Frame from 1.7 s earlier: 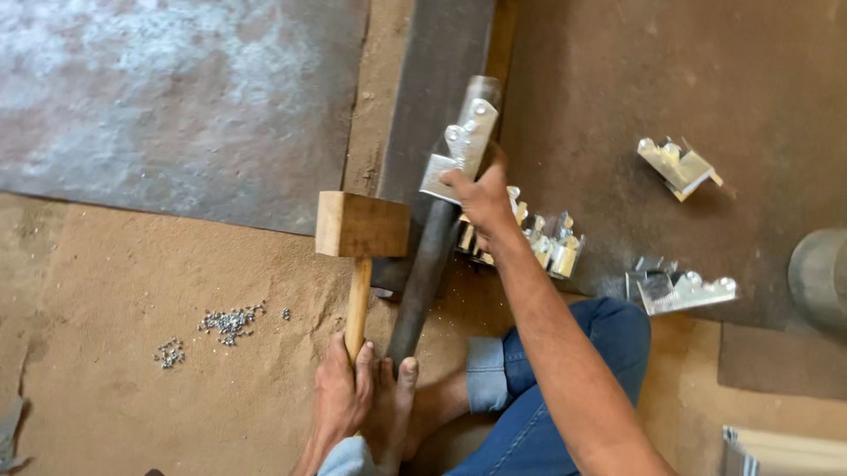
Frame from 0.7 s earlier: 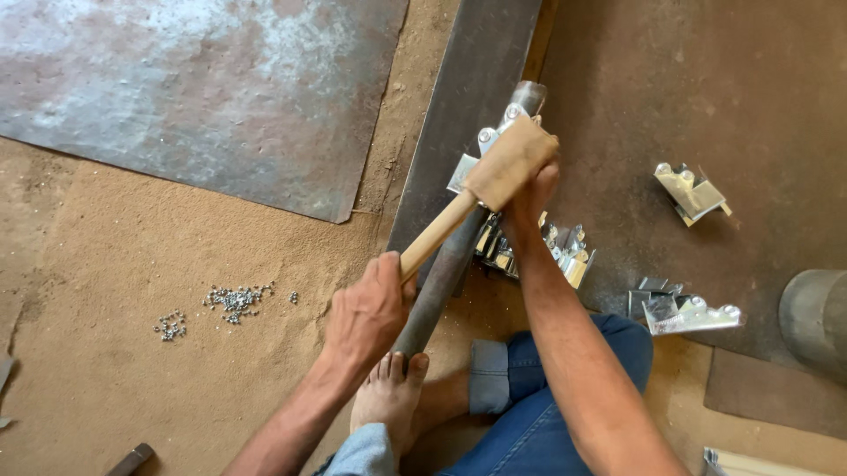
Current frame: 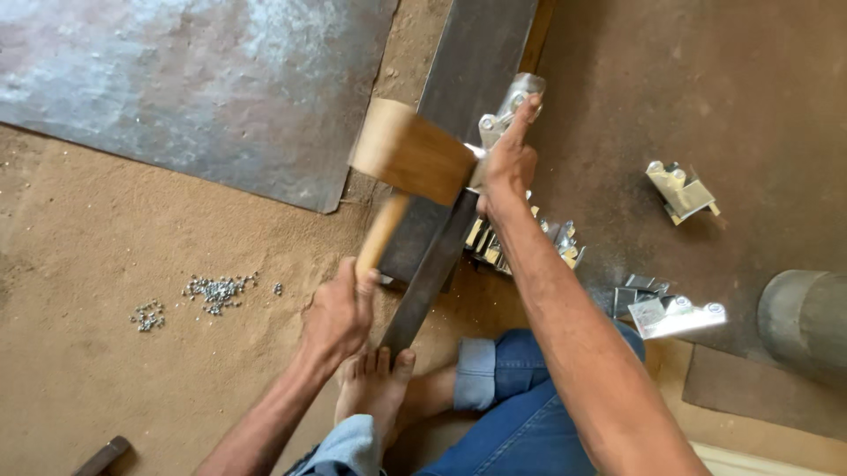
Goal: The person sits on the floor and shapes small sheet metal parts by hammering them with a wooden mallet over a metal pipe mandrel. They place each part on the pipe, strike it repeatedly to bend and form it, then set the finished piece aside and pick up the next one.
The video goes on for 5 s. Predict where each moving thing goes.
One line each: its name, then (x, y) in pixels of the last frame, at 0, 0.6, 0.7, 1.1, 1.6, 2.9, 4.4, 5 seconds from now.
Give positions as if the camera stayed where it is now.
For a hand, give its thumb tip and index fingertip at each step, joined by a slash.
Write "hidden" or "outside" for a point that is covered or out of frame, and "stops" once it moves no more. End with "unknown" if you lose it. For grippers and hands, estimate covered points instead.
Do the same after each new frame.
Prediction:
wooden mallet: (410, 161) (401, 158) (387, 137) (369, 176) (380, 220) (410, 131) (373, 221) (376, 212)
shiny sheet metal bracket: (495, 136) (493, 154) (490, 155) (493, 164) (513, 118) (477, 180) (523, 80) (497, 128)
left hand: (362, 278)/(358, 284) (365, 263)/(362, 270) (363, 261)/(362, 270) (372, 269)/(363, 265) (345, 327)/(331, 327) (388, 246)/(380, 230) (340, 338)/(326, 325) (341, 334)/(334, 323)
right hand: (535, 99)/(484, 133) (553, 104)/(477, 130) (552, 105)/(470, 131) (526, 122)/(471, 132) (500, 114)/(481, 138) (547, 110)/(497, 118) (510, 75)/(511, 95) (515, 127)/(527, 112)

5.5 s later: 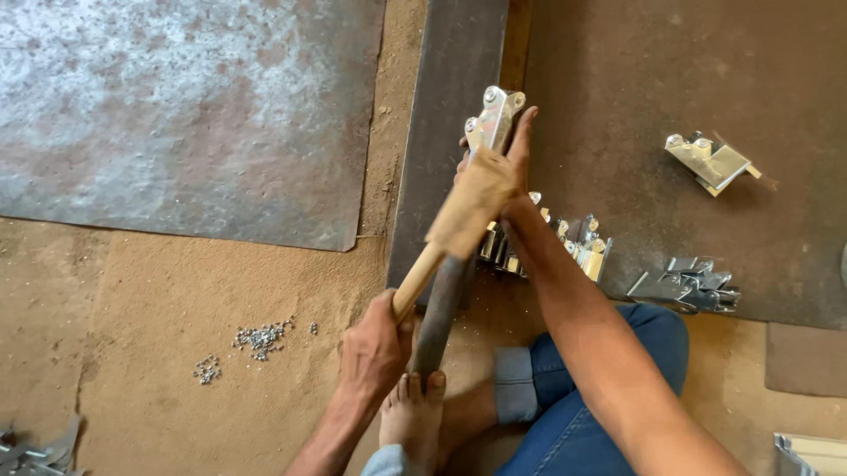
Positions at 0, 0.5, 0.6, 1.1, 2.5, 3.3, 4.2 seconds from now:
wooden mallet: (467, 209) (404, 230) (390, 247) (359, 267) (519, 179) (276, 298) (376, 161)
shiny sheet metal bracket: (491, 126) (494, 107) (510, 60) (526, 76) stops
shiny sheet metal bracket: (707, 161) (707, 161) (707, 161) (707, 161) (476, 153) (510, 116) (486, 166)
left hand: (405, 309)/(391, 297) (384, 335)/(373, 328) (374, 358)/(360, 344) (395, 375)/(379, 364) (410, 308)/(397, 306) (381, 332)/(366, 318) (374, 300)/(375, 296)
right hand: (538, 113)/(475, 135) (533, 67)/(477, 88) (541, 14)/(511, 38) (615, 135)/(650, 112) (510, 180)/(500, 170) (501, 112)/(482, 144) (536, 111)/(470, 142)

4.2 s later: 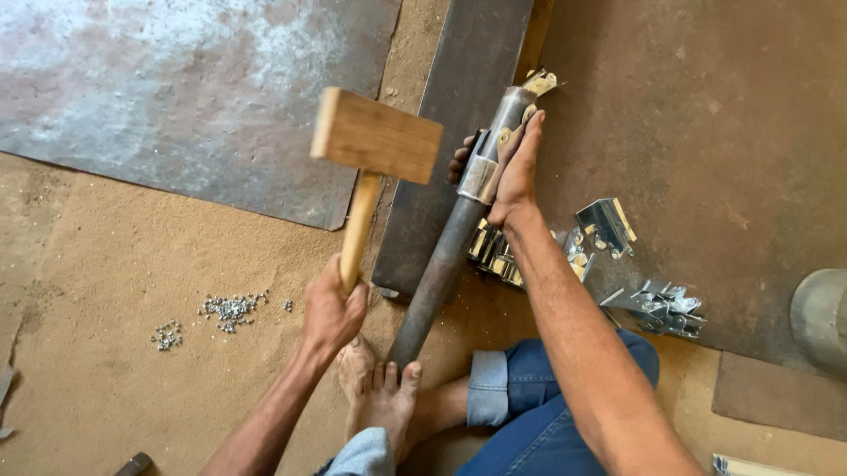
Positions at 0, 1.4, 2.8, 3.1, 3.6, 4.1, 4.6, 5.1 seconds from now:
wooden mallet: (377, 143) (389, 227) (455, 173) (521, 169) (411, 192) (384, 212) (429, 275) (413, 201)
shiny sheet metal bracket: (488, 165) (481, 177) hidden (494, 142) (501, 115) (495, 134) (483, 126) (484, 130)
left hand: (356, 284)/(357, 281) (360, 355)/(342, 315) (399, 268)/(383, 232) (407, 273)/(401, 248) (367, 325)/(345, 286) (358, 337)/(338, 303) (377, 323)/(365, 286) (361, 319)/(344, 286)
right hand: (548, 117)/(477, 138) (499, 136)/(491, 124) (528, 106)/(477, 110) (515, 116)/(479, 123) (499, 100)/(486, 105) (501, 127)/(490, 128) (527, 116)/(468, 133) (540, 115)/(475, 109)

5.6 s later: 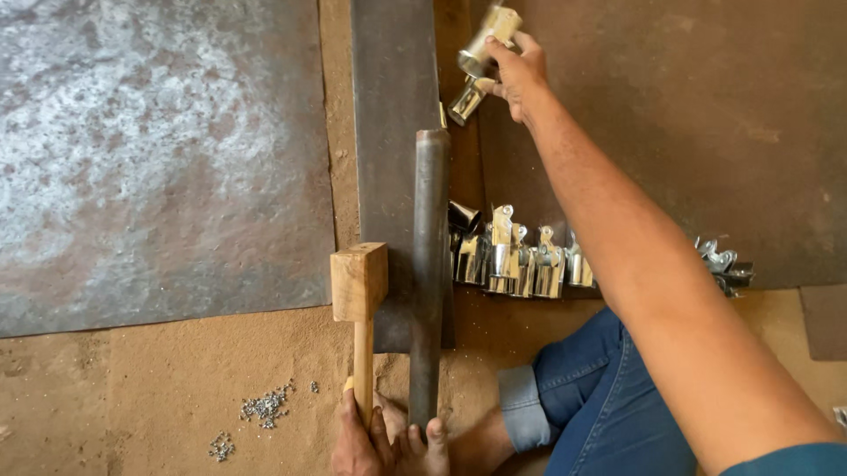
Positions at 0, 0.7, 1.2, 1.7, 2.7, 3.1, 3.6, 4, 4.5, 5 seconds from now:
wooden mallet: (359, 286) (358, 278) (366, 280) (373, 278) (457, 172) (444, 281) (442, 236) (313, 365) (371, 221) (316, 245)
shiny sheet metal bracket: (490, 40) (445, 38) stops
shiny sheet metal bracket: (608, 196) (616, 188) (602, 175) (568, 132) (427, 195) (433, 190) (421, 202) (424, 194) (428, 181) (430, 215)
left hand: (375, 412)/(344, 388) (377, 403)/(348, 378) (385, 405)/(355, 376) (388, 403)/(362, 377) (409, 363)/(393, 329) (421, 419)/(391, 386) (404, 392)/(376, 356) (371, 411)/(334, 383) (371, 373)/(357, 343) (358, 378)/(332, 351)
right hand: (486, 30)/(498, 32) (650, 157)/(659, 151) (623, 175)/(655, 158) (573, 163)/(573, 160) (477, 195)/(467, 194) (475, 193)/(467, 195) (472, 188)/(479, 178) (439, 147)/(430, 168) (467, 127)/(449, 139) (479, 138)/(427, 177)

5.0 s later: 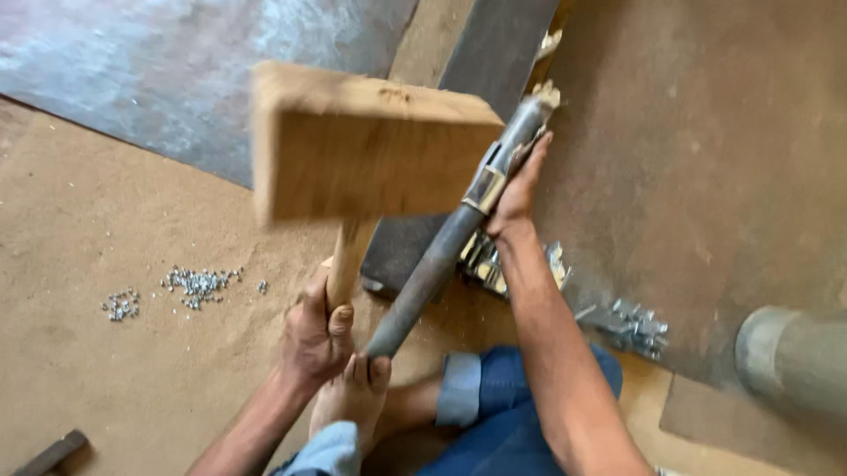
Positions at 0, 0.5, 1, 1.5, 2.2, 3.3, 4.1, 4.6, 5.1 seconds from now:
wooden mallet: (371, 148) (436, 159) (376, 230) (354, 209) (465, 122) (380, 228) (379, 226) (388, 304) (383, 223)
shiny sheet metal bracket: (492, 178) (502, 179) (584, 21) (475, 182) (475, 192) (499, 153) (485, 145) (481, 142) (472, 169)
left hand: (345, 292)/(331, 255) (359, 305)/(348, 272) (326, 354)/(310, 315) (338, 335)/(319, 302) (392, 258)/(380, 220) (323, 350)/(308, 314) (327, 351)/(310, 332) (334, 353)/(329, 336) (324, 339)/(311, 307)
right hand: (553, 139)/(485, 147) (538, 159)/(487, 150) (576, 34)/(592, 12) (534, 140)/(553, 126) (548, 134)/(493, 140) (515, 121)/(502, 149) (521, 151)/(495, 151) (531, 142)/(471, 153) (542, 145)/(478, 134)

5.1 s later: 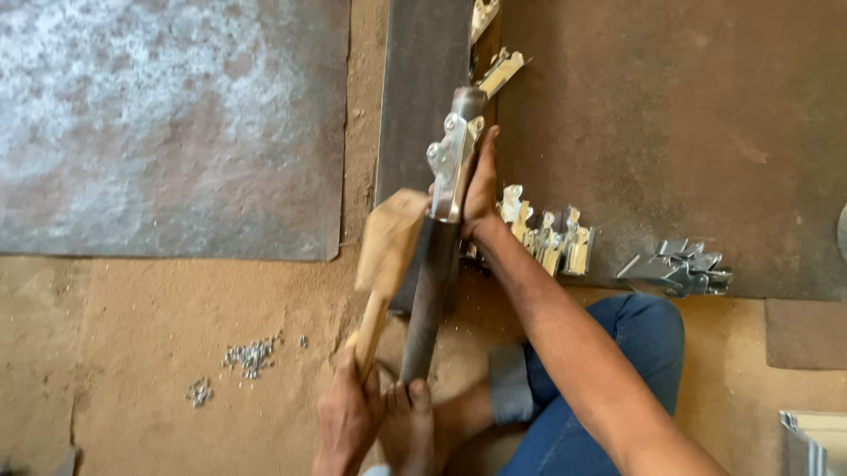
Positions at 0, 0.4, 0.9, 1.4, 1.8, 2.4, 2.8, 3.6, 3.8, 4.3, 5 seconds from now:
wooden mallet: (390, 246) (366, 277) (324, 279) (324, 262) (366, 264) (520, 229) (452, 248) (357, 244) (289, 307) (384, 189) (380, 178)
shiny sheet metal bracket: (453, 165) (510, 20) (497, 38) (485, 56) stops
shiny sheet metal bracket: hidden hidden hidden (677, 279) (574, 208) (449, 177) (449, 170) (447, 176) (462, 136) (467, 142) (464, 168)
left hand: (371, 369)/(351, 344) (365, 394)/(341, 371) (391, 388)/(372, 385) (356, 375)/(335, 362) (370, 387)/(346, 362) (395, 353)/(374, 326) (401, 373)/(373, 341) (365, 372)/(336, 343) (355, 379)/(325, 352) (360, 325)/(341, 295) (367, 321)/(347, 288)
right hand: (501, 121)/(442, 132) outside/(520, 4) (798, 272)/(808, 267) (650, 281)/(671, 280) (648, 201)/(638, 182) (503, 141)/(479, 158) (509, 140)/(483, 169) (456, 146)/(482, 145) (471, 119)/(450, 149) (496, 109)/(466, 127) (504, 113)/(443, 141)

